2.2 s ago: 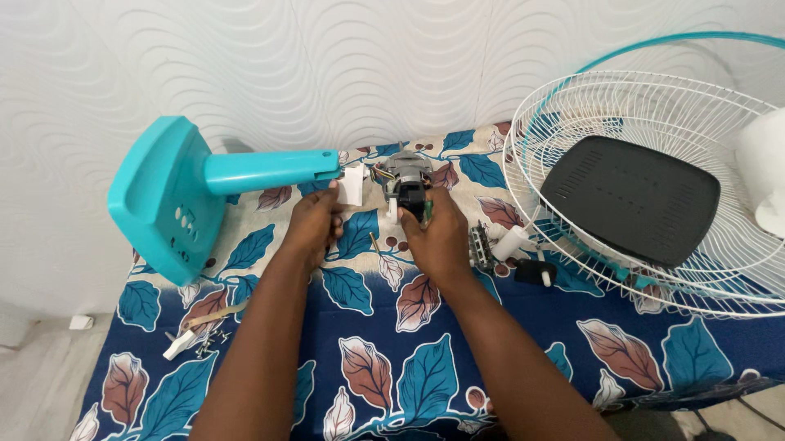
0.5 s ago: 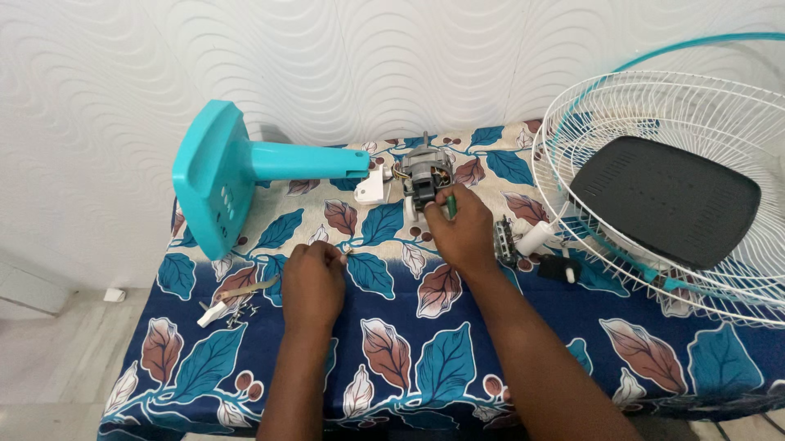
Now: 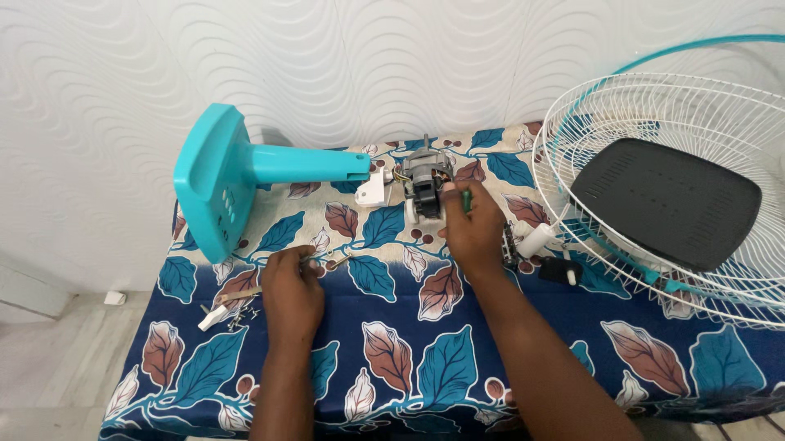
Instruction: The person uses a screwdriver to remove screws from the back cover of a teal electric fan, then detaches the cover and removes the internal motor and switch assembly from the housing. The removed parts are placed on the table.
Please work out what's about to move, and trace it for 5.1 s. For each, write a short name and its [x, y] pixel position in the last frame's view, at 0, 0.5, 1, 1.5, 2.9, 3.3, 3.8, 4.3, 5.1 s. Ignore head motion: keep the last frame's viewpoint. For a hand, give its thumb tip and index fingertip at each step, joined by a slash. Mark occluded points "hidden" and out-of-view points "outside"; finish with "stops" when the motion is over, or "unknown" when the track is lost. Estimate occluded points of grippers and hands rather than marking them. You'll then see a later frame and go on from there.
green screwdriver: [466, 201] [436, 220] [409, 242] [391, 248] [404, 251] stops
long metal bolt: [340, 261] [340, 261] [340, 261] [368, 278] [378, 227] stops
left hand: [306, 262]/[310, 249] [327, 258]/[328, 242] [346, 266]/[338, 261] [347, 230]/[347, 214] [359, 230]/[361, 222] [364, 239]/[363, 222] [362, 235]/[363, 226] [359, 233]/[359, 222] [366, 236]/[363, 219]
right hand: [445, 187]/[445, 190] [412, 214]/[420, 219] [393, 246]/[389, 226] [373, 289]/[369, 276] [379, 236]/[383, 229] [382, 229]/[385, 229] [381, 230]/[384, 227] [376, 238]/[382, 233] [382, 228]/[388, 230]

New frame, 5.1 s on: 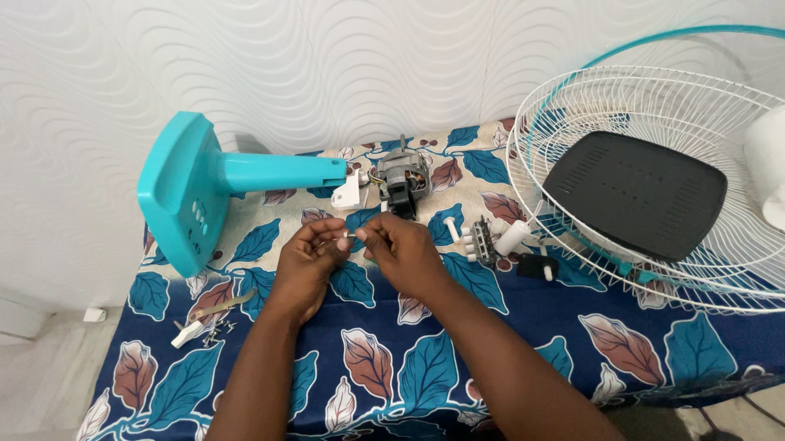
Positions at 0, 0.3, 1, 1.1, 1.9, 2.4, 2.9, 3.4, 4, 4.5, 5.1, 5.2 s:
green screwdriver: [370, 259] [370, 259] [370, 259] [370, 259] [370, 259] [370, 259] [370, 259] [389, 252] [418, 210] [438, 199] stops
long metal bolt: [351, 235] [351, 235] [355, 231] [354, 234] hidden hidden [244, 296] stops
left hand: [344, 242]/[341, 225] [338, 232]/[347, 228] [352, 251]/[348, 227] [352, 249]/[352, 229] [277, 284]/[270, 276] [270, 270]/[263, 265] [382, 232]/[374, 209] [380, 222]/[379, 216] [387, 227]/[380, 218] [388, 225]/[378, 223] [392, 232]/[381, 219] [367, 212]/[357, 209]
right hand: [359, 234]/[366, 236] [360, 233]/[365, 235] [364, 230]/[368, 234] [362, 232]/[367, 234] [361, 228]/[369, 231] [390, 208]/[406, 213] [393, 224]/[404, 229] [384, 263]/[393, 250] [395, 205]/[417, 201] [410, 191]/[422, 207] [406, 194]/[415, 199] [404, 195]/[420, 198]

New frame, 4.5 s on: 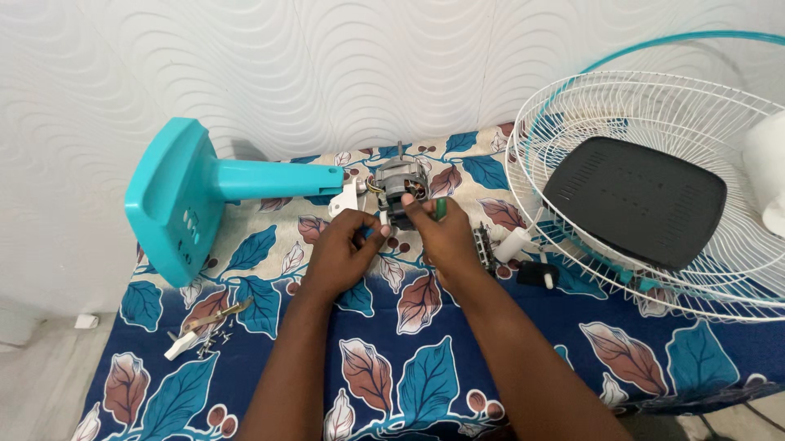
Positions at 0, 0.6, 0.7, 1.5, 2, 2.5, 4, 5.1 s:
teal fan base with neck: [202, 195] [202, 195] [202, 195] [185, 199] [179, 199] [167, 199] [161, 201] [157, 198]
fan motor with white bracket: [400, 185] [401, 186] [398, 188] [405, 191] [400, 189] [399, 185] [375, 205] [387, 200]
green screwdriver: [439, 209] [437, 209] [436, 209] [439, 210] [446, 211] [446, 211] [414, 217] [431, 216]
left hand: [387, 233]/[377, 230] [390, 240]/[379, 227] [366, 220]/[356, 216] [301, 203]/[315, 195] [302, 200]/[308, 195] [308, 199]/[316, 189] [267, 197]/[302, 185] [265, 195]/[295, 190]
right hand: [408, 198]/[421, 214] [404, 202]/[414, 206] [403, 202]/[419, 205] [410, 197]/[414, 199] [415, 203]/[424, 187] [417, 206]/[426, 184] [371, 235]/[404, 197] [387, 236]/[425, 201]

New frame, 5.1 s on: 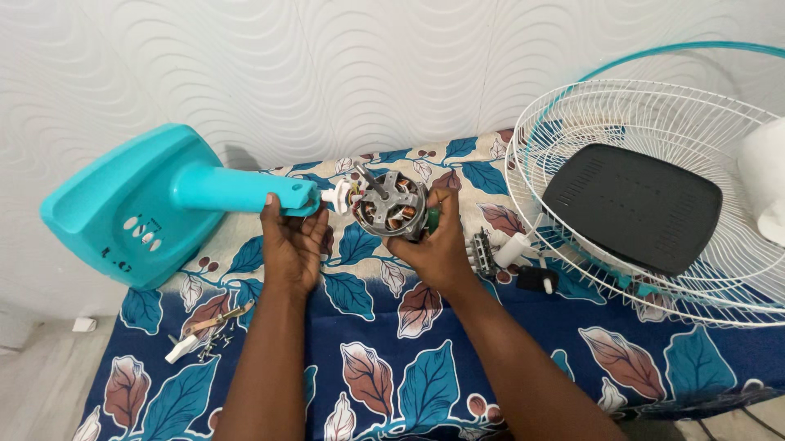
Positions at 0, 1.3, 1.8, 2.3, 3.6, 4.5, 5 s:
teal fan base with neck: [159, 201] [155, 203] [156, 203] [161, 204] [174, 206] [181, 204] [181, 206]
fan motor with white bracket: [388, 203] [404, 202] [403, 205] [401, 206] [388, 205] [373, 220] [356, 232]
green screwdriver: [433, 219] [440, 213] [438, 214] [435, 217] [426, 212] [405, 218] [423, 220]
left hand: [266, 198]/[296, 194] [263, 199]/[300, 196] [263, 198]/[307, 200] [281, 196]/[307, 201] [305, 205]/[262, 214] [296, 208]/[320, 221] [273, 208]/[298, 225]
right hand: [387, 239]/[424, 205] [404, 217]/[429, 201] [401, 213]/[424, 204] [393, 216]/[424, 204] [386, 240]/[420, 186] [376, 251]/[387, 191] [400, 232]/[404, 202]

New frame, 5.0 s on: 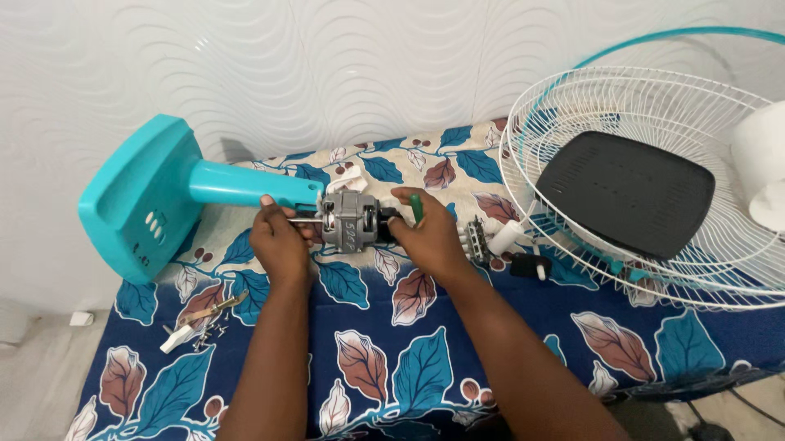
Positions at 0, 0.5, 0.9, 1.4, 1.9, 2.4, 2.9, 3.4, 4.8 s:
teal fan base with neck: [173, 196] [178, 201] [174, 198] [174, 198] [159, 204] stops
green screwdriver: [416, 208] [416, 205] [415, 202] [415, 203] [419, 207] [433, 198] [438, 232] [485, 234] [421, 226]
left hand: [266, 198]/[292, 215] [260, 198]/[290, 215] [259, 199]/[278, 205] [267, 199]/[280, 206] [302, 196]/[292, 203] [315, 195]/[317, 200] [392, 232]/[377, 203] [377, 241]/[366, 207] [369, 242]/[340, 220]
right hand: [393, 221]/[396, 191] [388, 221]/[398, 194] [382, 223]/[402, 206] [379, 227]/[399, 217] [378, 226]/[391, 213] [414, 201]/[407, 210] [424, 235]/[416, 220] [465, 236]/[464, 220] [396, 230]/[406, 219]

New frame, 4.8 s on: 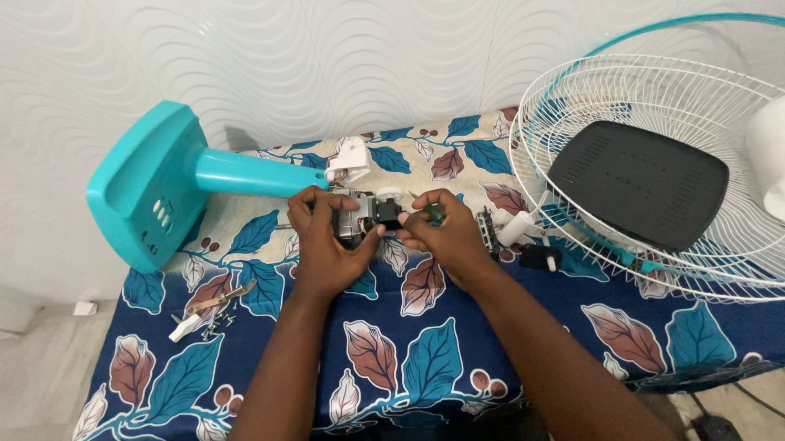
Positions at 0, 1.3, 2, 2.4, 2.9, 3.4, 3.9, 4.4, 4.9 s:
green screwdriver: [430, 214] [416, 199] [418, 199] [421, 201] [417, 201] [415, 205] [416, 204] [430, 206] [424, 236]
flat curved metal link: [222, 300] [222, 300] [222, 300] [222, 300] [222, 300] [222, 300] [226, 295] [217, 279] [312, 283]
left hand: [379, 229]/[350, 206] [364, 213]/[344, 217] [367, 213]/[333, 193] [347, 212]/[328, 197] [313, 267]/[308, 256] [191, 305]/[185, 295] [199, 302]/[185, 313] [174, 288]/[172, 297] [280, 285]/[280, 278]
right hand: [405, 218]/[415, 207] [381, 251]/[406, 210] [378, 246]/[409, 205] [377, 240]/[407, 201] [376, 239]/[401, 200] [380, 229]/[401, 202] [384, 224]/[402, 201] [401, 209]/[416, 201] [402, 229]/[421, 240]

